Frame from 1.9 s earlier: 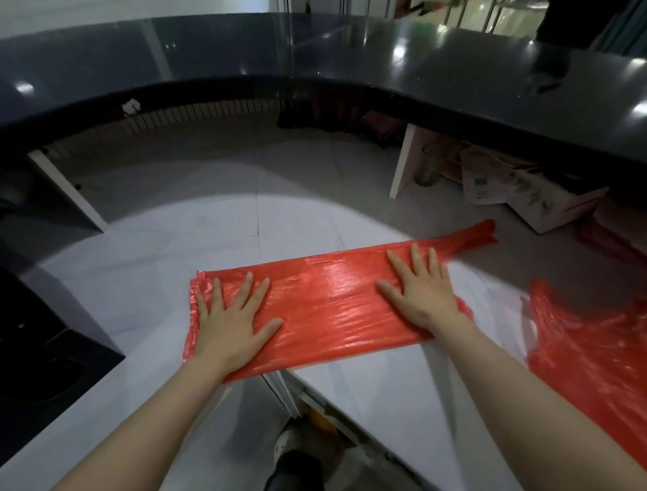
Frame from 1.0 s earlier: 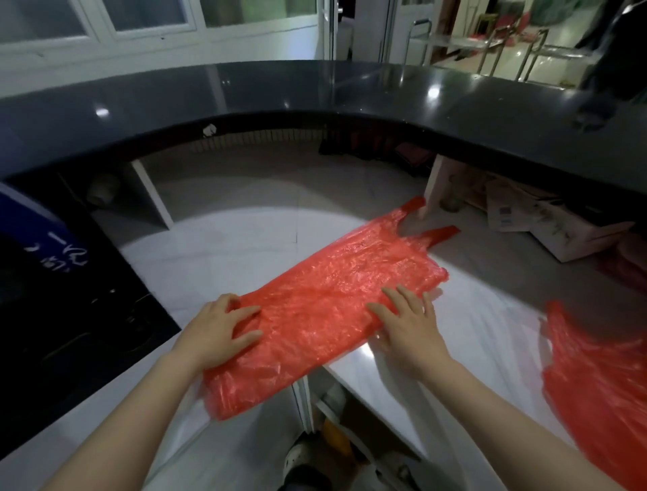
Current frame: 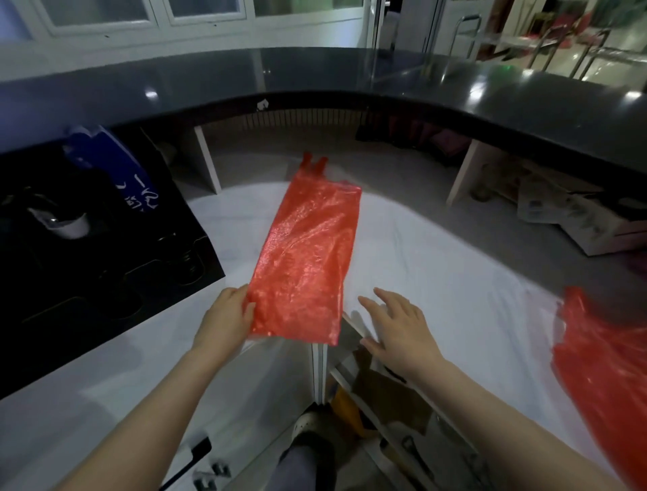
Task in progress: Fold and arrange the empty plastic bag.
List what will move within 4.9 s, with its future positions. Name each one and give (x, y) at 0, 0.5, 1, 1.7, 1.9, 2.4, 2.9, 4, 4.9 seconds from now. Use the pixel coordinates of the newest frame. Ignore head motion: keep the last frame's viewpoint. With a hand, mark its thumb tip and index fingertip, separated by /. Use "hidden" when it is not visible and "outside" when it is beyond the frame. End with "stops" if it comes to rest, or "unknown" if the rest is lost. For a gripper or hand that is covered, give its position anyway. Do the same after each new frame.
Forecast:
red plastic bag: (310, 253) (318, 242) (316, 244) (312, 243) (317, 245) (313, 251) (324, 248) stops
left hand: (250, 302)/(254, 290) (303, 337)/(302, 291) (299, 309)/(286, 310) (295, 313)/(285, 318) (291, 330)/(284, 312) (292, 326)/(301, 298) (289, 304)/(293, 303) (319, 326)/(331, 296) (287, 315)/(290, 299)
right hand: (360, 336)/(361, 296) (346, 332)/(340, 291) (354, 320)/(366, 309) (372, 318)/(367, 310) (372, 319)/(368, 312) (361, 318)/(358, 313) (374, 304)/(373, 321) (365, 301)/(368, 311) (360, 311)/(358, 302)

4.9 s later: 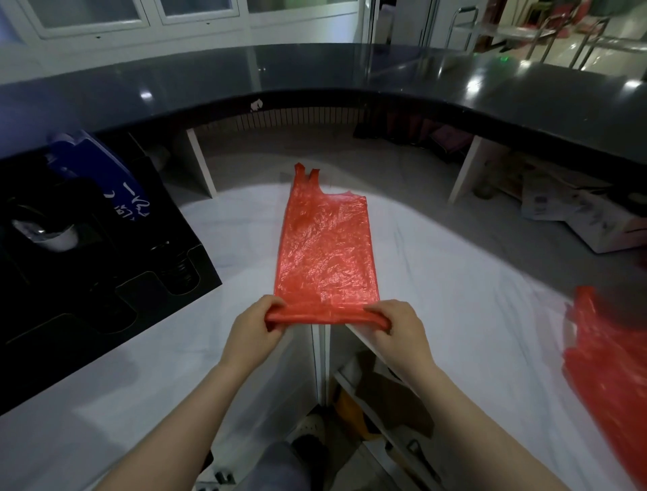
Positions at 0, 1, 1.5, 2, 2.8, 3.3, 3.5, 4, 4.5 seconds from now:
red plastic bag: (327, 258) (328, 262) (333, 270) (331, 277) (334, 289) (334, 292) (334, 295) (335, 306) (342, 307)
left hand: (288, 323)/(290, 307) (303, 333)/(294, 296) (283, 309)/(278, 297) (299, 318)/(293, 290) (290, 312)/(284, 286) (303, 334)/(299, 295) (293, 313)/(295, 306) (297, 315)/(305, 292) (291, 308)/(292, 304)
right hand: (363, 318)/(360, 308) (339, 342)/(343, 297) (378, 305)/(377, 303) (346, 326)/(352, 297) (375, 315)/(384, 290) (348, 341)/(361, 310) (370, 321)/(373, 304) (375, 318)/(374, 300) (388, 313)/(387, 308)

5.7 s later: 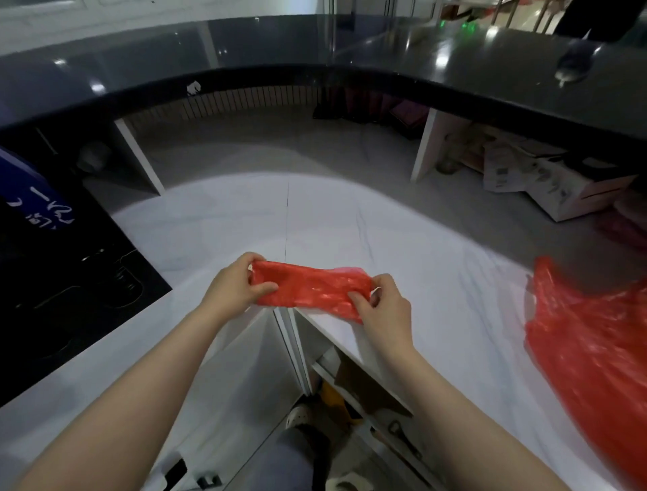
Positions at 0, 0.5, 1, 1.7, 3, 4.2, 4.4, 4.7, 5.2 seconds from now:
red plastic bag: (311, 288) (328, 280) (350, 241) (356, 225) stops
red plastic bag: (596, 364) (596, 364) (596, 364) (596, 364) outside (581, 299) (551, 277) (522, 278) (482, 267)
left hand: (279, 285)/(270, 263) (317, 287)/(313, 255) (339, 257)/(322, 218) (454, 289)/(468, 233) outside/(630, 338) (459, 200)/(473, 205) (436, 156)/(450, 160) (460, 181)/(438, 125) (406, 311)/(404, 251)
right hand: (353, 291)/(362, 288) (339, 297)/(337, 254) (412, 266)/(417, 237) outside outside outside outside outside outside/(619, 325)

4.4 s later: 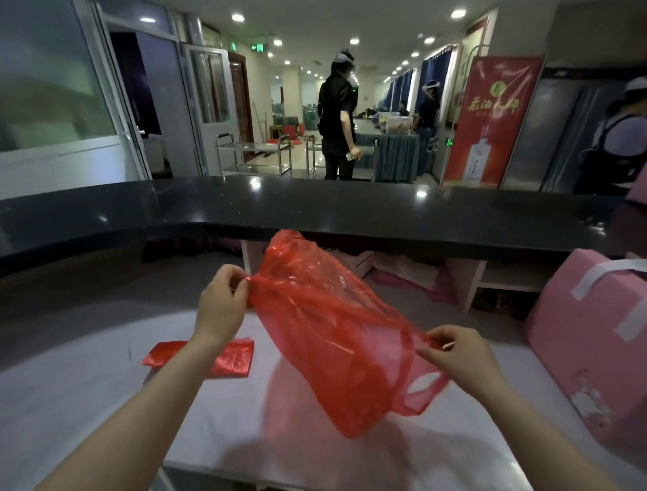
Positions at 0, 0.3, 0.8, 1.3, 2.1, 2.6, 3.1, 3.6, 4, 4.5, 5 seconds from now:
red plastic bag: (339, 329) (329, 336) (307, 339) (315, 354) (352, 338) (351, 344) (348, 348) (349, 356) (363, 379) (362, 385) (361, 385)
left hand: (241, 280)/(248, 282) (261, 292)/(238, 260) (260, 402)/(243, 354) (185, 373)/(203, 360) (237, 377)/(227, 340) (230, 384)/(240, 383) (219, 341)/(228, 335) (291, 317)/(289, 306) (317, 383)/(307, 351) (287, 381)/(294, 374) (332, 308)/(316, 306)
right hand: (416, 349)/(420, 345) (420, 323)/(404, 339) (393, 328)/(379, 341) (455, 382)/(448, 377) (495, 399)/(491, 397) (441, 381)/(432, 385) (416, 314)/(406, 311) (387, 277)/(381, 292) (395, 343)/(395, 339) (437, 342)/(430, 354) (398, 281)/(394, 288)

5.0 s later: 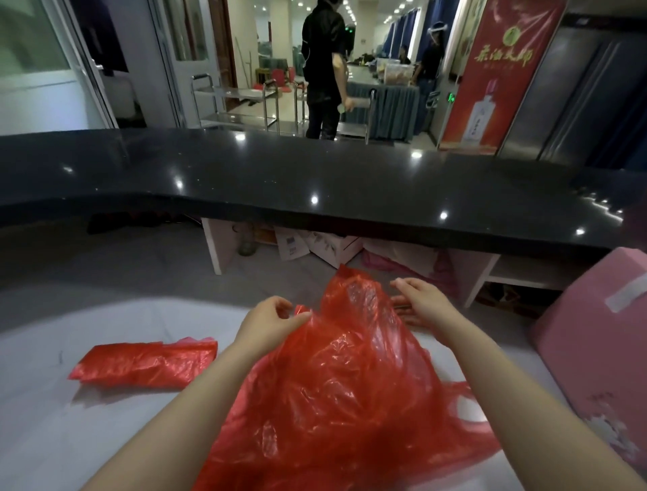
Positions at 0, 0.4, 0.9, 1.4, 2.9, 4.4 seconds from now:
red plastic bag: (344, 395) (335, 387) (311, 372) (279, 407) (323, 414) (317, 397)
left hand: (311, 312)/(293, 304) (277, 316)/(283, 313) (179, 281)/(191, 289) (145, 281)/(147, 280) (236, 352)/(235, 337) (178, 425)/(168, 439)
right hand: (394, 278)/(389, 284) (359, 276)/(354, 267) (443, 313)/(438, 296) (480, 317)/(474, 316) (344, 333)/(351, 304) (248, 314)/(248, 291)

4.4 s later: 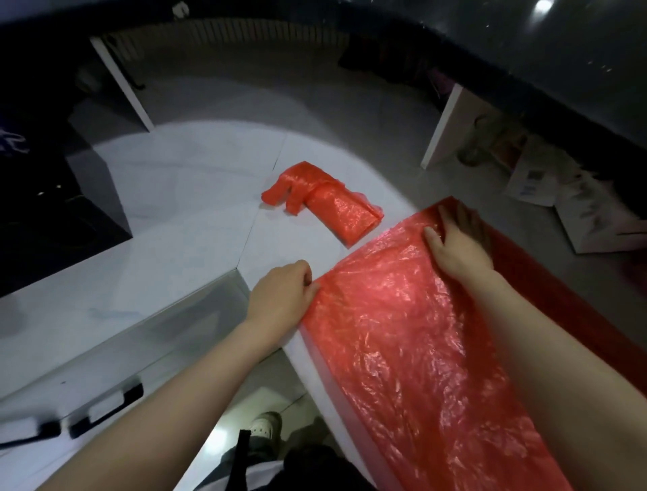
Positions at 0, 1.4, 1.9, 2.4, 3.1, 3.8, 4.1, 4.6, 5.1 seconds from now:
red plastic bag: (440, 359) (439, 377) (432, 389) (424, 373) (434, 391) (416, 402) (419, 396) stops
left hand: (318, 278)/(306, 281) (359, 324)/(375, 283) (302, 360)/(344, 306) (296, 303)/(322, 287) (309, 317)/(356, 303) (297, 369)/(319, 341) (310, 387)/(363, 331) (315, 382)/(363, 331) (317, 359)/(355, 304)
right hand: (427, 229)/(442, 205) outside outside outside outside outside outside (417, 463)/(468, 433) outside/(531, 479)

